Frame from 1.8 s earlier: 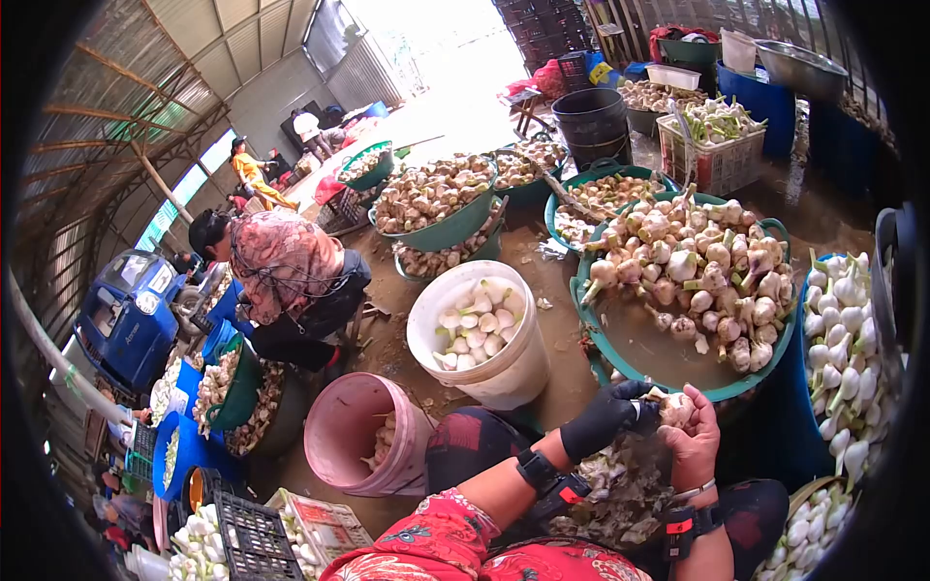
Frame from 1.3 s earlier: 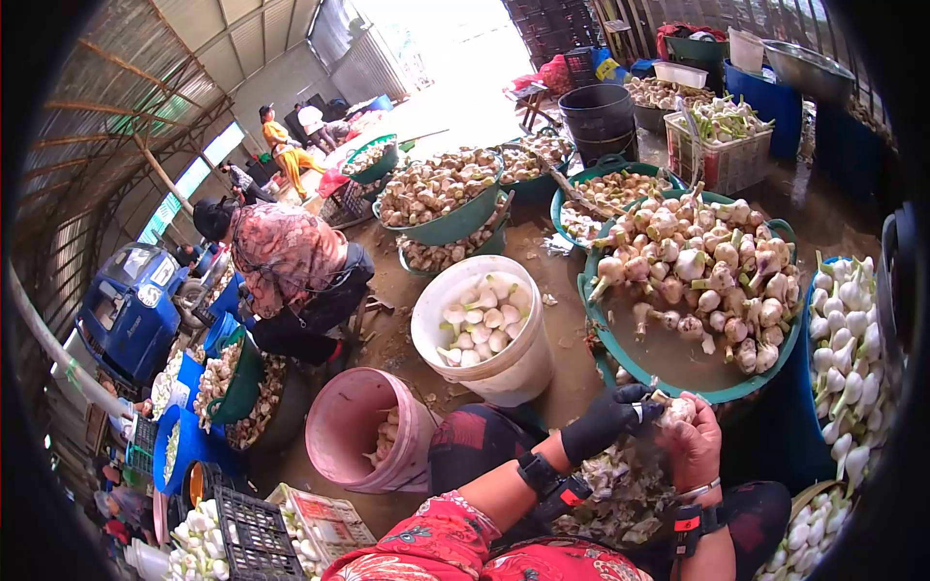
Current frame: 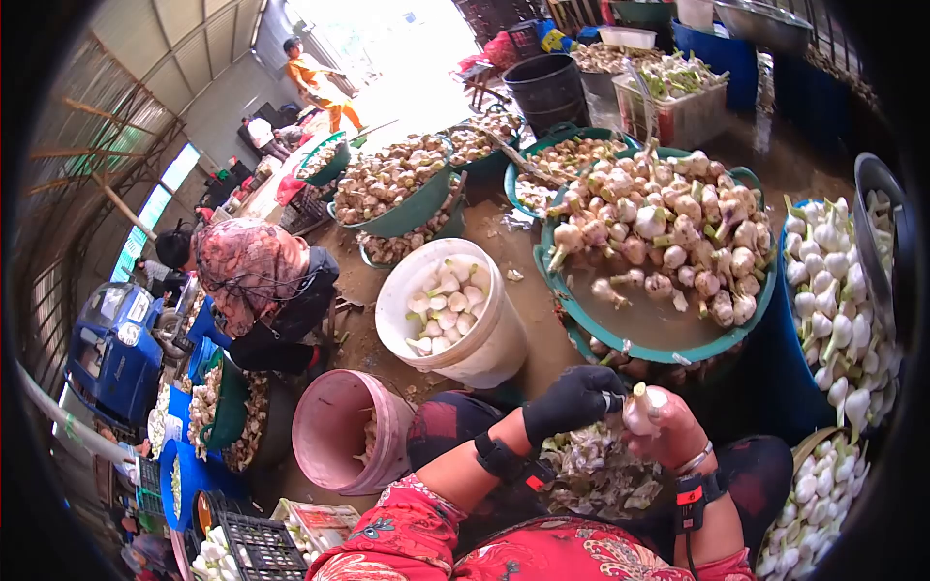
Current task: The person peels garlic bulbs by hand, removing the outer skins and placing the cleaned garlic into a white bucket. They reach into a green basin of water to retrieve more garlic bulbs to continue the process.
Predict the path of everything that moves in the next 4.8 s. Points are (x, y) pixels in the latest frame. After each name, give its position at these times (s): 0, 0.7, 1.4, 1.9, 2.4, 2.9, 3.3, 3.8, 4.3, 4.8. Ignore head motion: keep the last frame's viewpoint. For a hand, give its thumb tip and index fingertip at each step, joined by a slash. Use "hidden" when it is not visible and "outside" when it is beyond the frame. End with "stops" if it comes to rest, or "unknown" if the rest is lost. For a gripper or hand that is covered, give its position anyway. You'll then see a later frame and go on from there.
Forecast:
garlic bulb: (644, 410) (653, 401) (650, 393) (656, 390) (630, 382) (632, 370) (591, 355) hidden hidden hidden
garlic bulb: (604, 290) (604, 290) (604, 290) (604, 290) (604, 290) (604, 290) (604, 290) (610, 307) (632, 375) (641, 381)
left hand: (614, 401)/(621, 397) (627, 400)/(640, 384) (627, 404)/(637, 376) (630, 411)/(641, 385) (613, 389)/(625, 372) (618, 396)/(623, 370) (563, 372)/(574, 356) (612, 309)/(610, 291) (626, 369)/(634, 356) (636, 377)/(644, 370)
right hand: (660, 408)/(632, 399) (676, 376)/(657, 369) (633, 418)/(654, 364) (636, 404)/(657, 372) (649, 405)/(642, 398) (638, 404)/(639, 402) (638, 408)/(638, 415) (629, 429)/(627, 422) (623, 393)/(643, 352) (648, 388)/(649, 362)

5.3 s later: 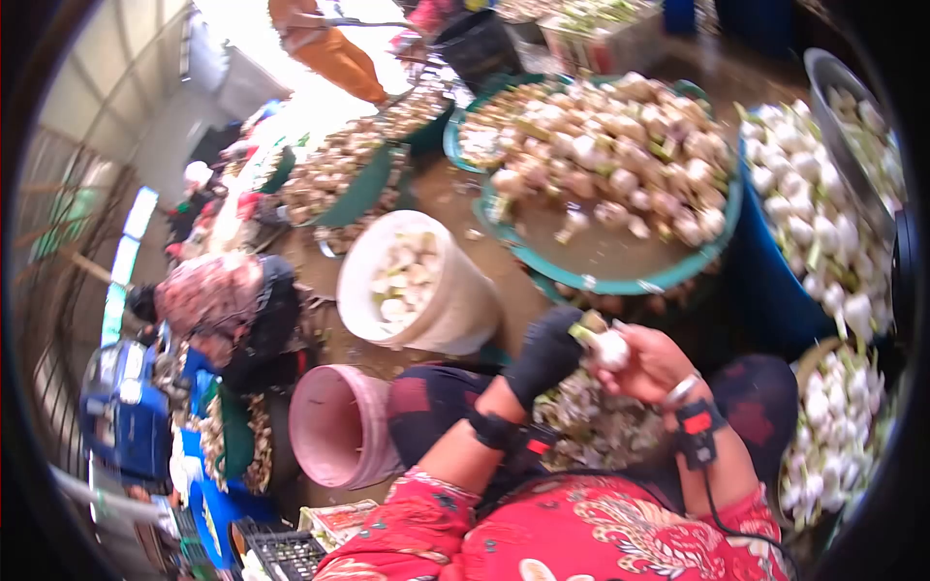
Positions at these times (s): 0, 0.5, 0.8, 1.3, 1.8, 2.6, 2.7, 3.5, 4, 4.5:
garlic bulb: (607, 349) (607, 350) (602, 355) (586, 314) (439, 297) hidden hidden hidden hidden hidden
small garlic bulb with green stem: (574, 222) (574, 222) (574, 222) (574, 222) (574, 222) (583, 244) (594, 257) (621, 322) (621, 325) (603, 371)
left hand: (583, 338)/(592, 328) (577, 342)/(583, 319) (589, 348)/(598, 331) (580, 337)/(574, 305) (407, 322)/(417, 299) (571, 251)/(568, 236) (578, 270)/(580, 259) (593, 318)/(605, 308) (596, 328)/(606, 317) (588, 344)/(602, 330)
right hand: (622, 325)/(595, 337) (629, 328)/(600, 337) (617, 329)/(602, 331) (601, 363)/(608, 362) (630, 316)/(625, 321) (625, 316)/(627, 309) (617, 319)/(628, 284) (605, 335)/(614, 308) (610, 330)/(612, 307) (608, 344)/(593, 367)

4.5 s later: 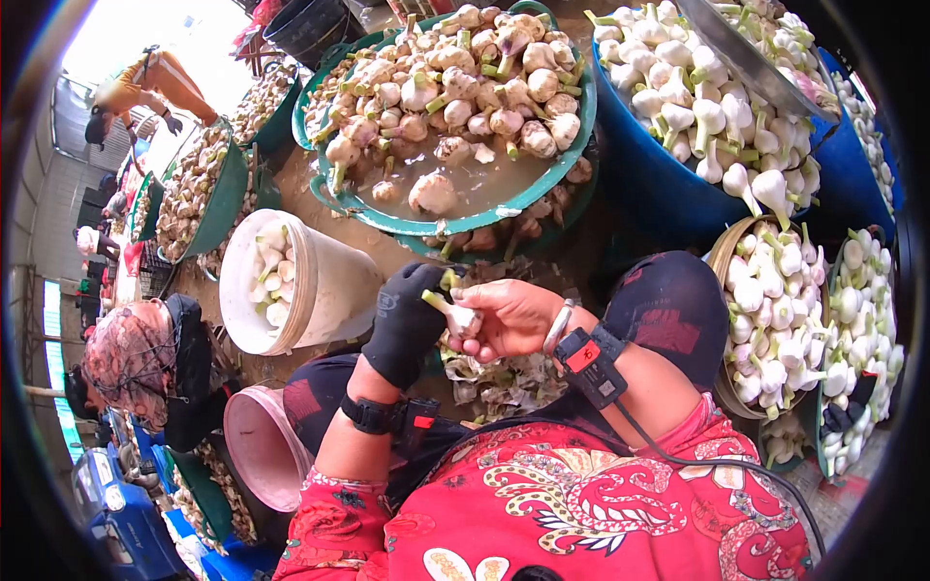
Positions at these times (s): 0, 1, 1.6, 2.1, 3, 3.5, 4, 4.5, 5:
small garlic bulb with green stem: (462, 320) (433, 274) hidden hidden hidden hidden hidden hidden hidden
small garlic bulb with green stem: (385, 192) (385, 192) (385, 192) (389, 181) (461, 258) (465, 259) (467, 284) (460, 290) (408, 258)
left hand: (444, 293)/(454, 274) (425, 287)/(429, 268) (242, 325)/(242, 307) (395, 183)/(393, 173) (425, 261)/(441, 251) (434, 264)/(445, 255) (440, 284)/(448, 265) (433, 292)/(442, 268) (399, 273)/(399, 257)
right hand: (462, 287)/(453, 317) (457, 300)/(464, 290) (467, 276)/(469, 280) (472, 256)/(473, 255) (463, 263)/(454, 248) (468, 265)/(458, 246) (471, 259)/(456, 277) (463, 265)/(449, 266) (465, 330)/(459, 322)

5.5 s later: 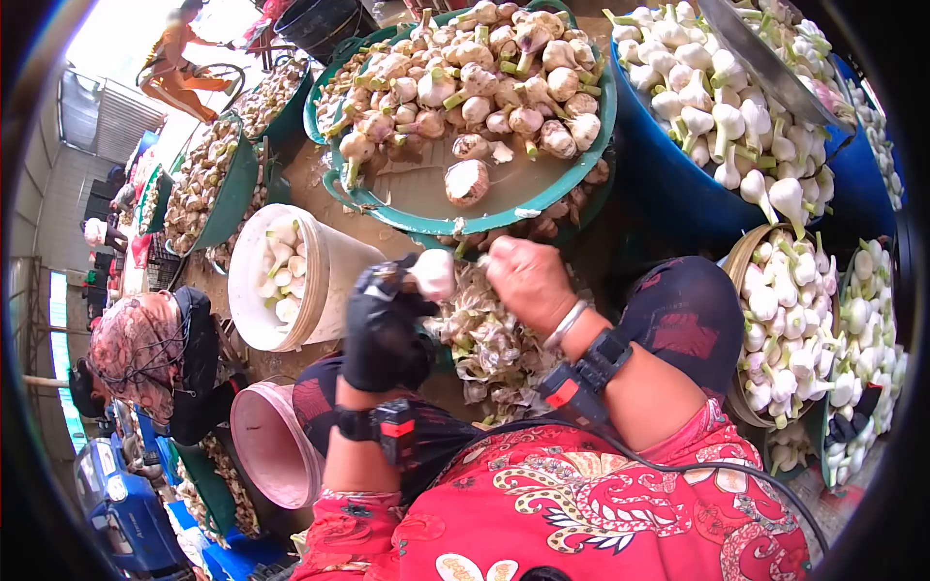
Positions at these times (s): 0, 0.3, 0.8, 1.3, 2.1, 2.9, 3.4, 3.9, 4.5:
large garlic bulb: (466, 182) (466, 182) (487, 186) (458, 273) (405, 331) (435, 320) (449, 330) (446, 330) (465, 327)
left hand: (403, 287)/(407, 272) (285, 255)/(288, 238) (484, 188)/(486, 175) (467, 292)/(453, 238) (395, 350)/(407, 283) (451, 346)/(434, 269) (456, 364)/(447, 284) (458, 376)/(444, 273) (468, 367)/(471, 285)
right hand: (487, 259)/(499, 268) (487, 271)/(506, 284) (512, 235)/(511, 225) (491, 264)/(492, 265) (513, 264)/(519, 263) (468, 319)/(464, 299) (481, 308)/(481, 300) (464, 314)/(475, 314) (502, 286)/(491, 291)

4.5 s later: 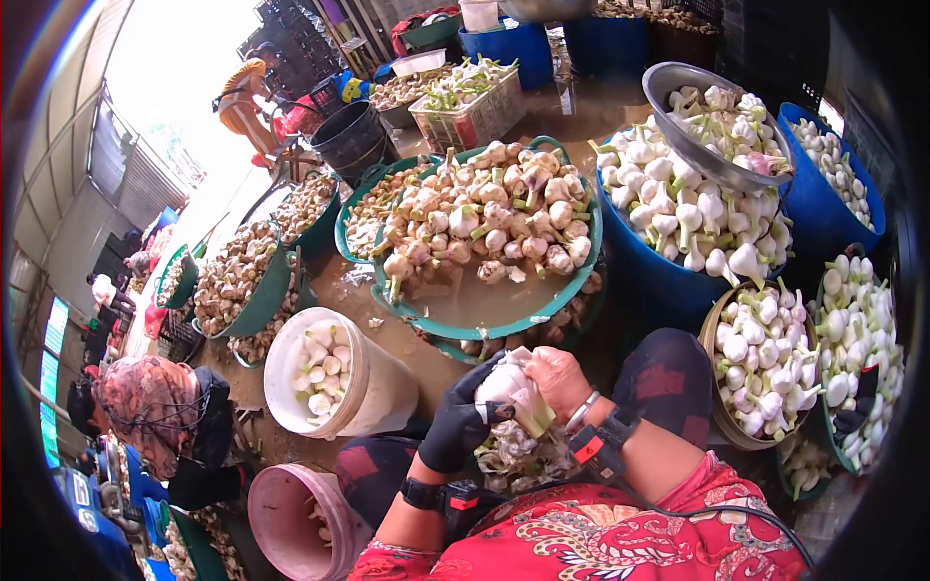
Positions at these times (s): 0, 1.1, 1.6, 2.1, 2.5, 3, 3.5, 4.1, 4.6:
large garlic bulb: (504, 389) (497, 376) (494, 366) (358, 350) hidden hidden hidden hidden hidden
brownish garlic bulb: (491, 272) (491, 272) (491, 272) (491, 272) (491, 272) (489, 284) (500, 339) (491, 348) (476, 367)
left hand: (511, 410)/(507, 359) (515, 397)/(503, 368) (462, 364)/(470, 351) (347, 363)/(342, 348) (434, 320)/(436, 300) (498, 291)/(489, 270) (503, 353)/(493, 319) (488, 355)/(482, 325) (490, 383)/(472, 349)
right hand: (526, 365)/(518, 370) (520, 374)/(502, 375) (513, 366)/(497, 372) (497, 376)/(498, 391) (515, 382)/(506, 388) (525, 315)/(526, 295) (509, 352)/(509, 305) (509, 348)/(504, 338) (517, 385)/(513, 386)

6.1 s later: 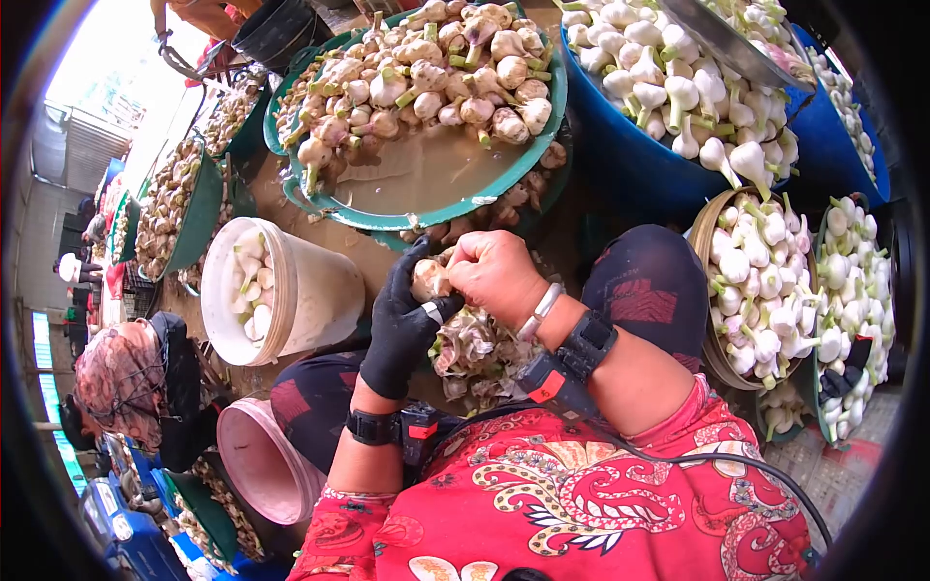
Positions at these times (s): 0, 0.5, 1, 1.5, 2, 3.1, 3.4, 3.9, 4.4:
brownish garlic bulb: (432, 279) (428, 281) (420, 278) (406, 307) (404, 321) (405, 326) (371, 347) (399, 323) (392, 325)
left hand: (458, 301)/(428, 247) (448, 306)/(424, 248) (444, 305)/(411, 244) (433, 333)/(393, 269) (424, 336)/(389, 283) (430, 344)/(399, 296) (376, 376)/(366, 306) (415, 356)/(404, 285) (393, 334)/(397, 278)
right hand: (449, 265)/(453, 273) (455, 257)/(448, 257) (445, 271)/(440, 264) (429, 303)/(424, 296) (422, 321)/(433, 315) (428, 314)/(436, 316) (492, 240)/(497, 250) (422, 318)/(417, 314) (424, 325)/(414, 319)

